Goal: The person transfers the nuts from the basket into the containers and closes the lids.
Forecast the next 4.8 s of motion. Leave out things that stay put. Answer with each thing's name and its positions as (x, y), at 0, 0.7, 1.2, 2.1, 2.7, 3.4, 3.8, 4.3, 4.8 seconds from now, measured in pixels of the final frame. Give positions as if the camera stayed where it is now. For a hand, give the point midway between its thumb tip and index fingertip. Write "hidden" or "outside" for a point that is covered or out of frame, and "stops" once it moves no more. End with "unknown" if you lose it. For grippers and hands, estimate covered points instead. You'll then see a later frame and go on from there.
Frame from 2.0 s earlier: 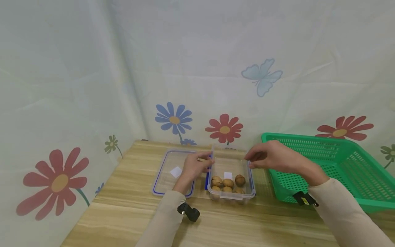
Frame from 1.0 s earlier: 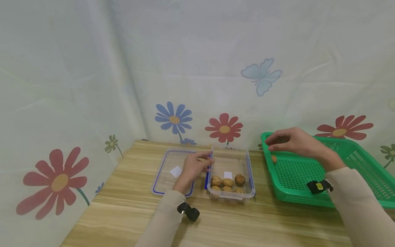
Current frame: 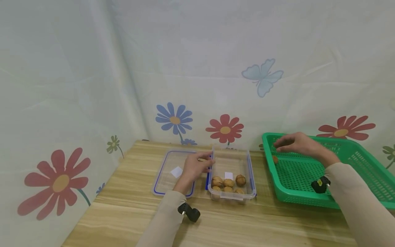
brown walnut: (275, 159) (275, 159) (276, 160) (277, 162) (278, 150) (273, 139) (260, 139) (242, 146) (231, 155)
right hand: (269, 147) (268, 153) (267, 157) (268, 160) (270, 149) (265, 139) (253, 140) (237, 146) (226, 154)

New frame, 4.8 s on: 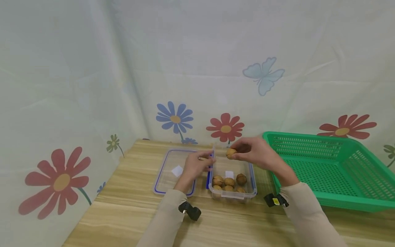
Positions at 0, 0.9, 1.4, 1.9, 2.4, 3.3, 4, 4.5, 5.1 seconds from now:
brown walnut: (231, 154) (222, 165) (219, 170) (219, 171) (219, 172) hidden (219, 173) stops
clear plastic lid with blue seal: (177, 172) (177, 172) (177, 172) (177, 172) (177, 172) (177, 172) (177, 172) (177, 171) (169, 168)
left hand: (209, 154) (209, 154) (209, 154) (209, 154) (209, 155) (177, 145) (161, 151) (159, 162) (151, 159)
right hand: (226, 153) (217, 163) (216, 168) (215, 169) (216, 168) (191, 155) (187, 161) stops

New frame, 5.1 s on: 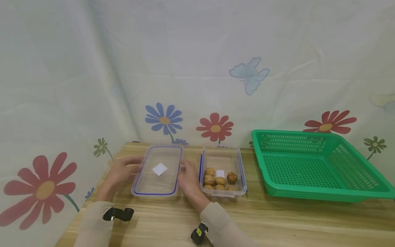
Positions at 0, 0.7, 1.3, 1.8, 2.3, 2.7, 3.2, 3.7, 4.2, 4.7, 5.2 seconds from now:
clear plastic lid with blue seal: (159, 169) (165, 163) (186, 161) (205, 161) (216, 160) (220, 156) (225, 144) (224, 144) (224, 147) (223, 154) (222, 161)
left hand: (141, 161) (145, 154) (164, 151) (182, 149) (190, 148) (195, 146) (199, 144) (199, 142) (199, 142) (199, 146) (200, 152)
right hand: (177, 165) (184, 157) (206, 156) (223, 155) (233, 152) (239, 148) (240, 148) (242, 144) (243, 141) (238, 148) (236, 156)

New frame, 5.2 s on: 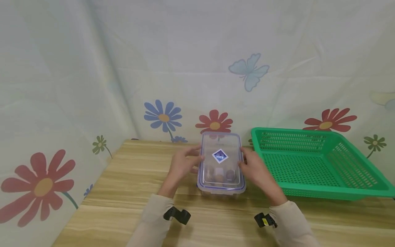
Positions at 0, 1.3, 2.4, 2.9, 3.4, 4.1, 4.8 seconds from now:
clear plastic lid with blue seal: (221, 159) (215, 164) (211, 165) stops
left hand: (199, 150) (195, 154) (192, 156) (191, 157) (189, 156) stops
right hand: (235, 154) (228, 158) stops

